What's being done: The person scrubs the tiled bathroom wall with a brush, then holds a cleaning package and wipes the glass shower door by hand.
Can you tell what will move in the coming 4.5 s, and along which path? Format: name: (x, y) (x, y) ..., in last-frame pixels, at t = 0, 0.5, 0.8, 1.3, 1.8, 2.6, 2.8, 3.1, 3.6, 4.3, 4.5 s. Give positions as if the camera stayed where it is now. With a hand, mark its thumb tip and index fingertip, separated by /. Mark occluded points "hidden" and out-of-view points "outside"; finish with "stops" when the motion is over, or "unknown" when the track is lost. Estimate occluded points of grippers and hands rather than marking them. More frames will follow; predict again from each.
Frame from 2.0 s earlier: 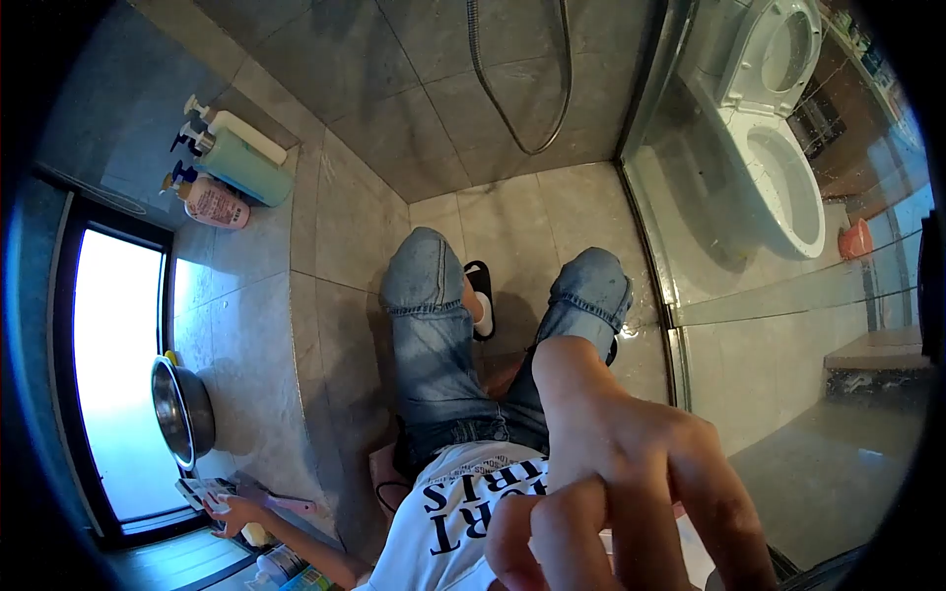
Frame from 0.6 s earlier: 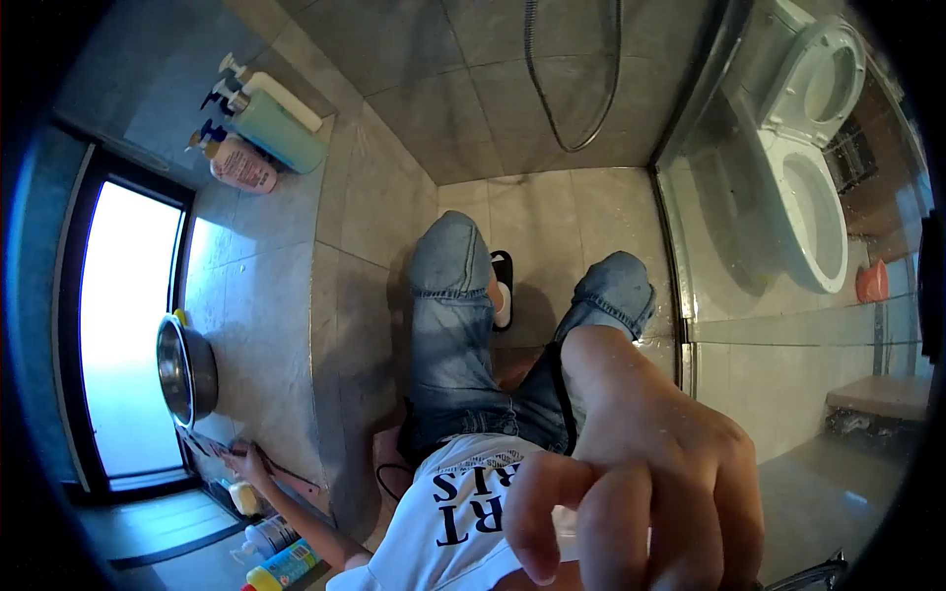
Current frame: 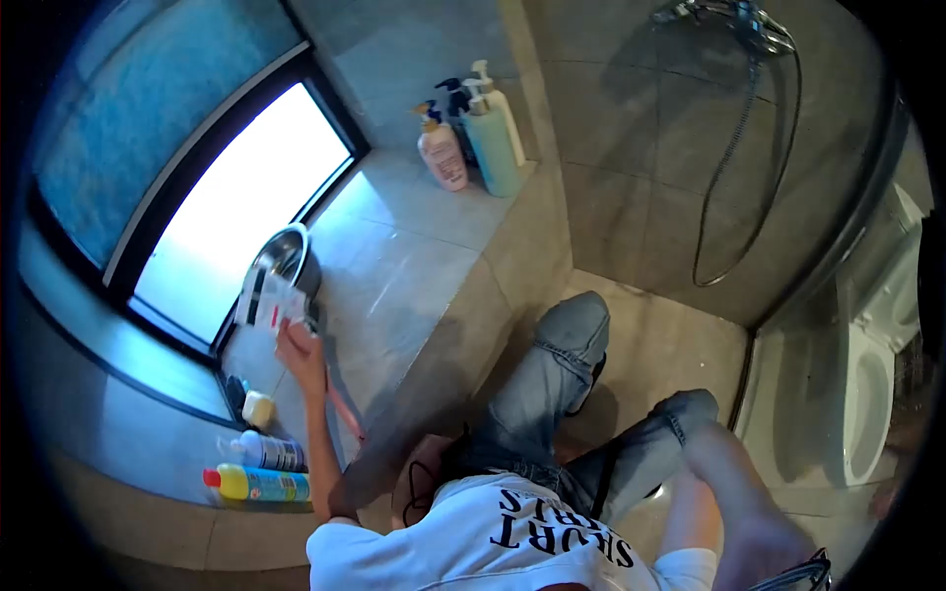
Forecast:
white and dark green cleaning powder pouch: (270, 300) (530, 149) (727, 195) (825, 318) (788, 297) (797, 296) (797, 294) (776, 261) (770, 259) (775, 304) (791, 302)
pink-handled scrub brush with yellow bristles: (330, 390) (541, 292) (635, 303) (707, 392) (674, 376) (702, 379) (697, 386) (685, 364) (731, 394) (706, 426) (718, 422)
left hand: (314, 339)/(285, 320) (550, 252)/(536, 194) (704, 301)/(716, 242) (786, 370)/(806, 339) (751, 345)/(770, 315) (767, 348)/(780, 316) (768, 345)/(782, 312) (760, 320)/(766, 285) (752, 303)/(756, 278) (743, 338)/(756, 321) (757, 333)/(768, 319)

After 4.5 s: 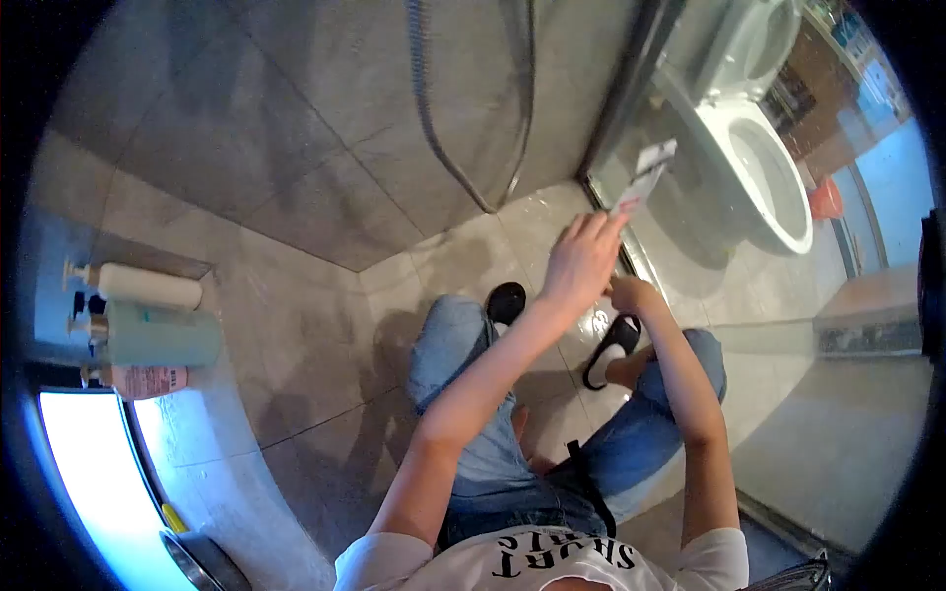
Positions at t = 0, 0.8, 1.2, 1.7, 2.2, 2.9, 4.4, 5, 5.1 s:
white and dark green cleaning powder pouch: (643, 177) (615, 188) (620, 196) (606, 185) (669, 216) (729, 265) hidden (669, 284) (690, 210)
pink-handled scrub brush with yellow bristles: (609, 288) (605, 281) (686, 212) (712, 206) hidden (261, 104) (222, 6) (281, 89) (404, 158)
left hand: (616, 244)/(622, 218) (604, 246)/(608, 210) (602, 245)/(609, 201) (587, 223)/(591, 205) (642, 250)/(650, 230) (684, 334)/(689, 315) (669, 333)/(680, 309) (659, 314)/(677, 278) (649, 313)/(665, 273)
right hand: (615, 296)/(605, 286) (620, 294)/(615, 284) (665, 227)/(663, 234) (678, 235)/(684, 237) unknown

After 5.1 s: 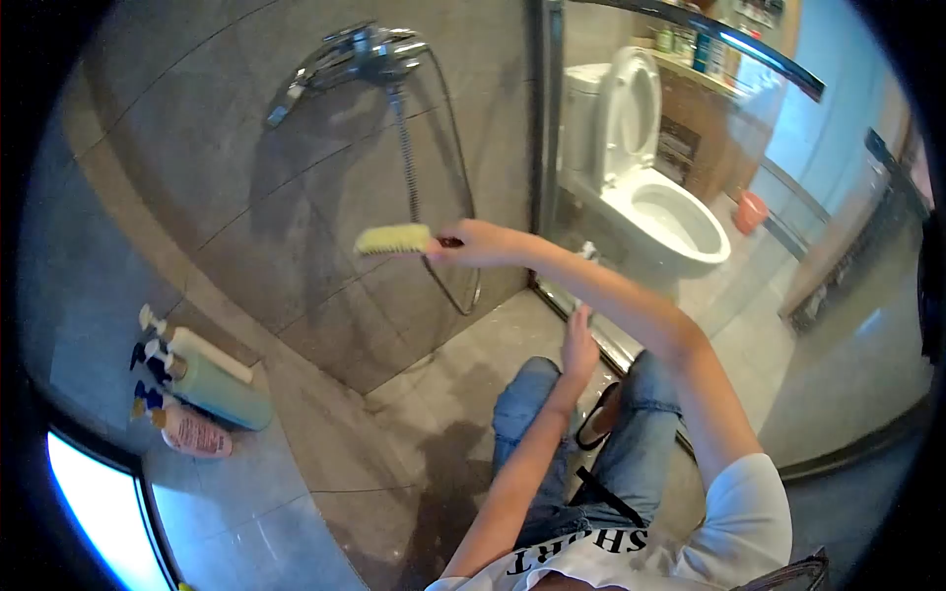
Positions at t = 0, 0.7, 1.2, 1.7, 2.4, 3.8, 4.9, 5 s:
white and dark green cleaning powder pouch: (587, 257) (530, 209) (579, 247) (585, 252) (561, 241) (567, 253) (594, 272) (591, 270)
pink-handled scrub brush with yellow bristles: (429, 242) (603, 268) (617, 266) (620, 278) (615, 320) (533, 422) stops
left hand: (587, 333)/(585, 302) (537, 251)/(511, 228) (557, 269)/(544, 245) (569, 284)/(571, 284) (523, 252)/(536, 254) (529, 241)/(537, 245) (568, 255)/(569, 260) (565, 254)/(567, 258)
right hand: (432, 252)/(442, 250) (607, 267)/(608, 271) (609, 255)/(606, 252) (611, 264)/(612, 264) (612, 302)/(614, 312) (627, 284)/(611, 279) (619, 295)/(603, 289) (619, 299)/(603, 293)

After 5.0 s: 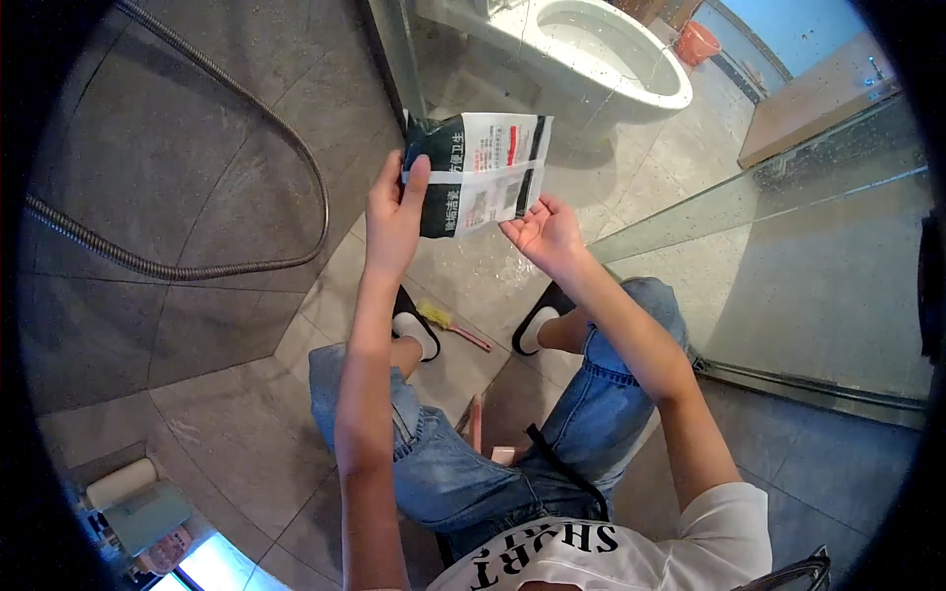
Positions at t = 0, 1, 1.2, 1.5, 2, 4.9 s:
white and dark green cleaning powder pouch: (477, 174) (474, 147) (463, 160) (454, 164) (430, 162) (386, 134)
left hand: (415, 158)/(426, 158) (412, 183)/(434, 178) (412, 185)/(433, 176) (404, 189)/(421, 177) (376, 201)/(393, 182) (375, 192)/(384, 185)
right hand: (541, 195)/(512, 185) (614, 133)/(585, 113) unknown

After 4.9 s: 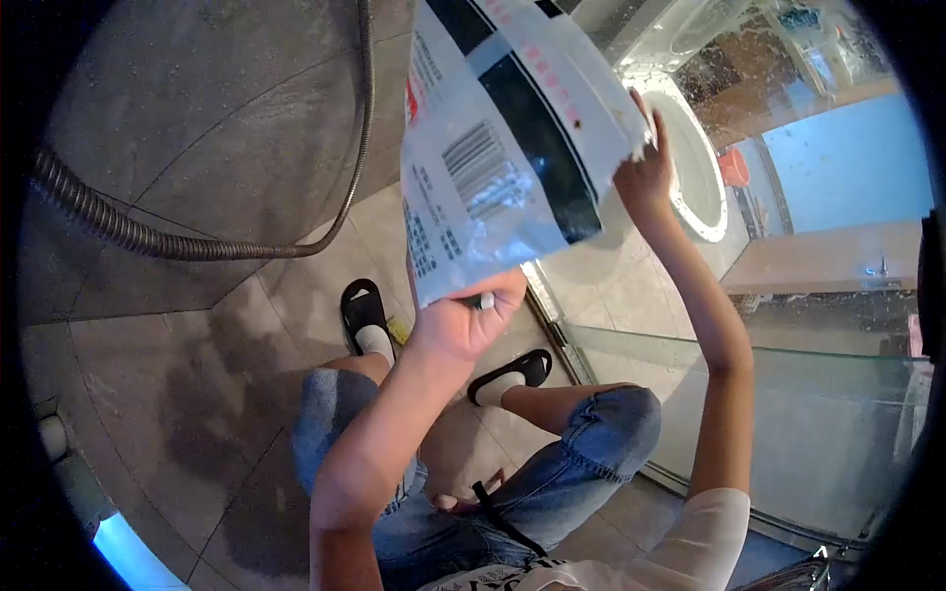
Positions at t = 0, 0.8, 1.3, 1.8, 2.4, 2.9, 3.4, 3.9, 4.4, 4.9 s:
white and dark green cleaning powder pouch: (510, 140) (605, 174) (616, 214) (614, 228) (623, 244) (623, 238) (623, 238) (602, 180) (582, 155) (576, 143)
left hand: (455, 207)/(471, 205) (525, 176)/(554, 186) (553, 195)/(567, 190) (582, 257)/(585, 202) (581, 270)/(585, 219) (588, 268)/(589, 217) (586, 271)/(585, 221) (534, 213)/(547, 203) (516, 199)/(531, 184) (495, 192)/(516, 174)
right hand: (624, 154)/(618, 119) (691, 282)/(636, 266) (669, 257)/(643, 243) (629, 254)/(609, 246) (618, 256)/(594, 240) (622, 255)/(600, 238) (626, 256)/(605, 240) (768, 302)/(738, 292) (766, 301)/(757, 273) (576, 265)/(565, 248)

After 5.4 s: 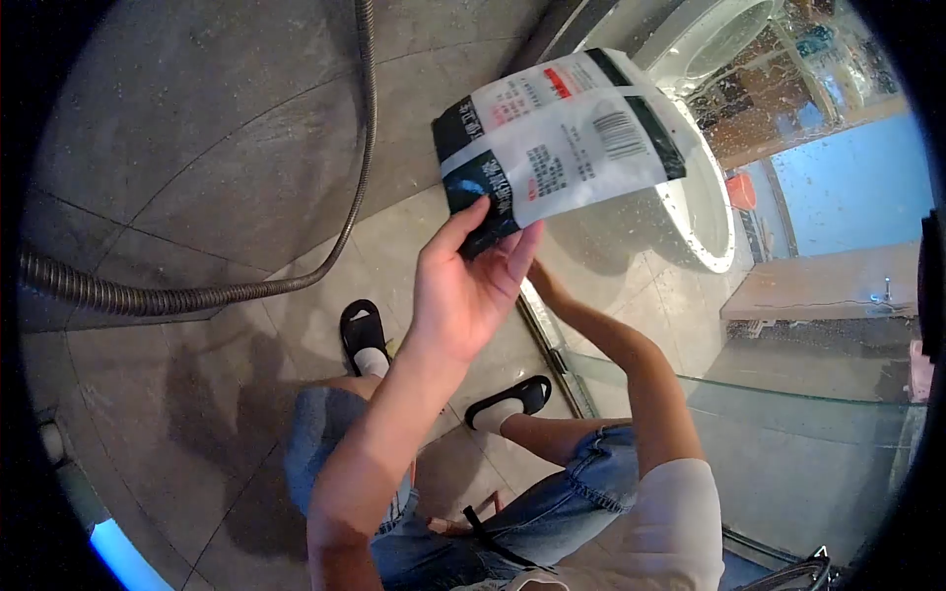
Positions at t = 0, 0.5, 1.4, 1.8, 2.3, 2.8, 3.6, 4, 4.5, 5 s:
white and dark green cleaning powder pouch: (554, 143) (539, 136) (546, 217) (590, 211) (655, 290) (641, 291) (652, 311) (654, 309) (651, 307) (632, 279)
left hand: (477, 202)/(500, 188) (476, 192)/(496, 172) (488, 225)/(523, 201) (510, 239)/(539, 219) (601, 311)/(609, 264) (603, 320)/(605, 265) (606, 335)/(611, 282) (606, 337)/(611, 286) (605, 338)/(610, 294) (570, 303)/(581, 274)
right hand: (539, 278)/(527, 263) (500, 180)/(487, 160) (612, 389)/(605, 378) (582, 320)/(560, 317) (644, 322)/(614, 299) (654, 324)/(631, 302) (658, 323)/(638, 303) (662, 323)/(642, 305) (659, 322)/(643, 303) (653, 317)/(633, 298)

